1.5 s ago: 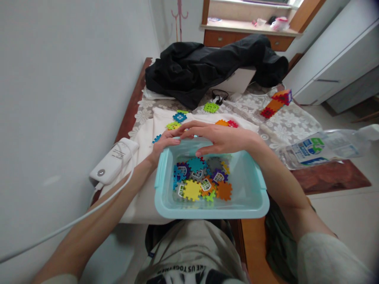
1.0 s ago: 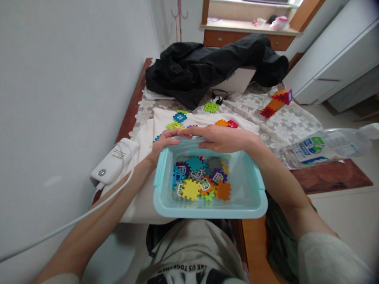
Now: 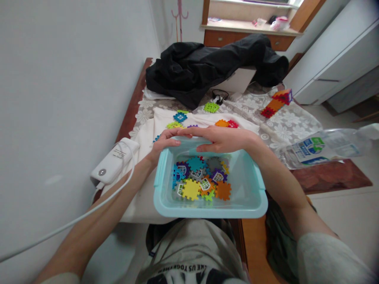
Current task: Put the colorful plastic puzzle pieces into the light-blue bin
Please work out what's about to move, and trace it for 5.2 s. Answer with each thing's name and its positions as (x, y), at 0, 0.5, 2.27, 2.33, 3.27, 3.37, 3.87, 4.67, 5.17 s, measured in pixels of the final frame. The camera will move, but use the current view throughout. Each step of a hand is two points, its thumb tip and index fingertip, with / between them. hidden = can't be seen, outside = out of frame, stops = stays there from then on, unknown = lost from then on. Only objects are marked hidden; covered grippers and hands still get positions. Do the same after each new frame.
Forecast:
right hand: (198, 151)/(177, 136) (198, 152)/(176, 136) (197, 153)/(177, 137) (197, 153)/(177, 137) (196, 153)/(178, 136) (196, 153)/(177, 136) (196, 153)/(177, 137) (199, 150)/(180, 133) (198, 140)/(187, 129)

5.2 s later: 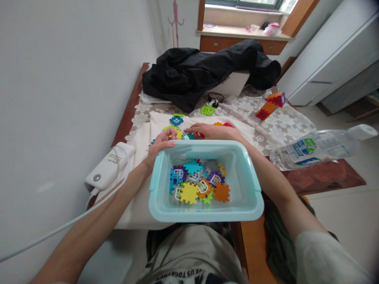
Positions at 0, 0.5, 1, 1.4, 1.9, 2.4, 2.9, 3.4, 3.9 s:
teal and orange puzzle pieces: (192, 136) (198, 126) (208, 110) (190, 188) (190, 188) (190, 188) (190, 188) hidden hidden
teal, yellow and red puzzle pieces: hidden hidden hidden hidden (193, 134) (198, 129) (198, 152) (193, 182) (193, 182)

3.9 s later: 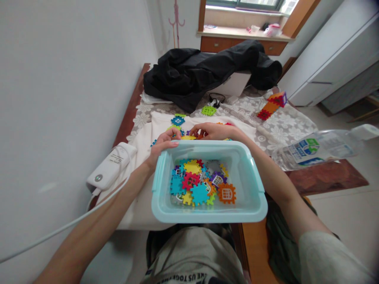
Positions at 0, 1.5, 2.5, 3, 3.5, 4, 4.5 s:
yellow, blue and orange puzzle pieces: (194, 135) (200, 176) (200, 176) hidden hidden hidden hidden
gray and red window puzzle pieces: hidden (206, 134) (210, 125) (204, 165) (201, 175) stops
red and orange puzzle pieces: hidden hidden hidden hidden hidden (205, 134) (212, 136)
right hand: (199, 143)/(191, 138) (208, 143)/(202, 138) (212, 127)/(212, 124) (213, 134)/(206, 131) (207, 142)/(200, 135) (202, 142)/(197, 139) (215, 144)/(207, 140)

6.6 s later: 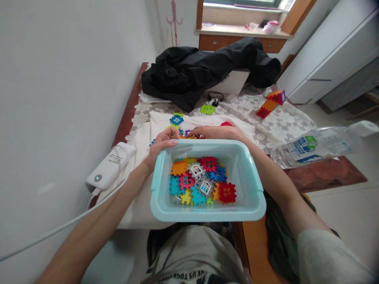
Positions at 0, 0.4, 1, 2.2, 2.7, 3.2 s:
yellow puzzle pieces: hidden (200, 136) (213, 126) (215, 188) stops

